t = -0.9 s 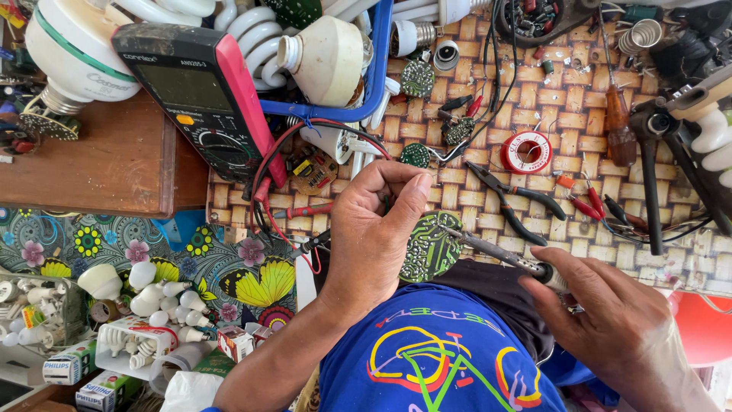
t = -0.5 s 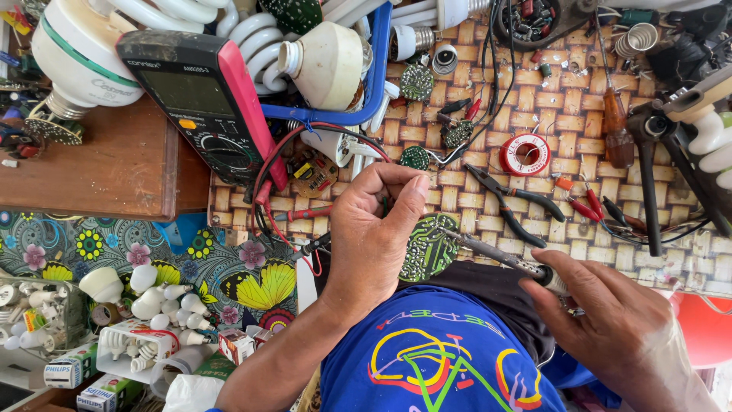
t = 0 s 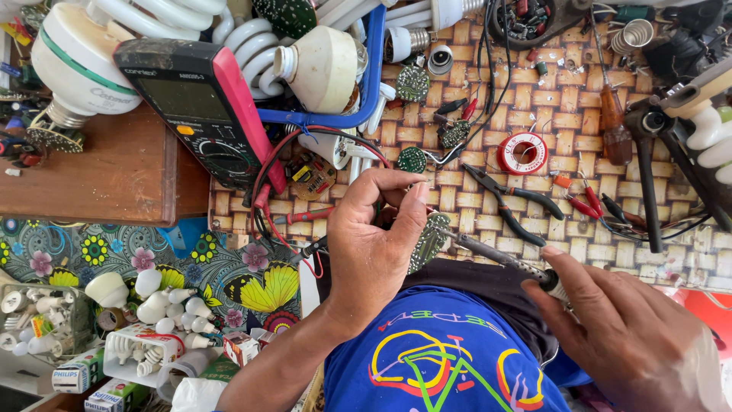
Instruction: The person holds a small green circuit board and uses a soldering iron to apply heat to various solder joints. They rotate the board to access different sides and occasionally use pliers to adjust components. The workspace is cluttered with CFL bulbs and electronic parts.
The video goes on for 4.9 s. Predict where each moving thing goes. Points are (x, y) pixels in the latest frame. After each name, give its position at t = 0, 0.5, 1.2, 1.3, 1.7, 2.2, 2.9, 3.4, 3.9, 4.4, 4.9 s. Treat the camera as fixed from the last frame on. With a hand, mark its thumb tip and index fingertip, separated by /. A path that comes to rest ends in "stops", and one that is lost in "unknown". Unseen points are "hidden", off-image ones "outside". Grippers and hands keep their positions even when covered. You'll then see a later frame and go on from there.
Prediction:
round green circuit board: (423, 241) (429, 245) (433, 246) (435, 247) (434, 247) (431, 242) (430, 238) (433, 234) (437, 230) (438, 235) (455, 260)
soldering iron: (547, 278) (561, 284) (555, 298) (553, 296) (543, 288) (538, 287) (536, 284) (539, 286) (545, 286) (580, 261) (590, 220)
left hand: (421, 191)/(421, 187) (420, 186)/(421, 179) (396, 182)/(400, 175) (400, 186)/(401, 178) (400, 186)/(401, 178) (389, 184)/(390, 179) (392, 183)/(394, 176) (404, 198)/(400, 187) (403, 187)/(401, 177) (414, 174)/(415, 164) (445, 187)/(458, 178)
right hand: (528, 280)/(553, 251) (541, 283)/(568, 256) (538, 301)/(558, 269) (535, 302)/(554, 269) (524, 294)/(543, 263) (518, 289)/(534, 259) (517, 291)/(536, 258) (520, 297)/(538, 266) (522, 291)/(552, 260) (557, 277)/(583, 241) (572, 236)/(591, 199)

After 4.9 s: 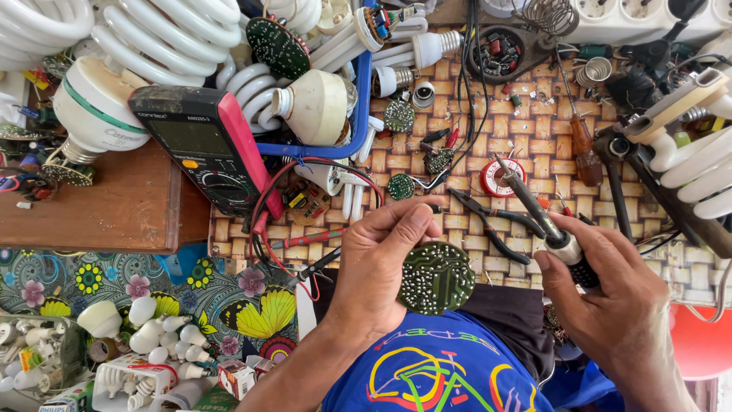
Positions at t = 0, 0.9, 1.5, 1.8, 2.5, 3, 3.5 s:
round green circuit board: (436, 278) (436, 248) (429, 244) (424, 246) (439, 255) (413, 247) (433, 251)
soldering iron: (557, 238) (548, 143) stops
red and white solder spool: (502, 177) (502, 177) (499, 175) (475, 174) stops
tiny black electronic component: (436, 208) (444, 187) (429, 190) (422, 188) (447, 206) (462, 198) (463, 210)
left hand: (425, 211)/(437, 202) (436, 193)/(441, 183) (422, 190)/(426, 180) (411, 190)/(417, 180) (440, 204)/(442, 193) (400, 198)/(399, 186) (410, 198)/(409, 189)
right hand: (544, 253)/(558, 218) (530, 155)/(557, 123) (486, 194)/(501, 164) (469, 195)/(479, 164) (451, 207)/(453, 204) (468, 217)/(471, 207) (454, 264)/(456, 232)

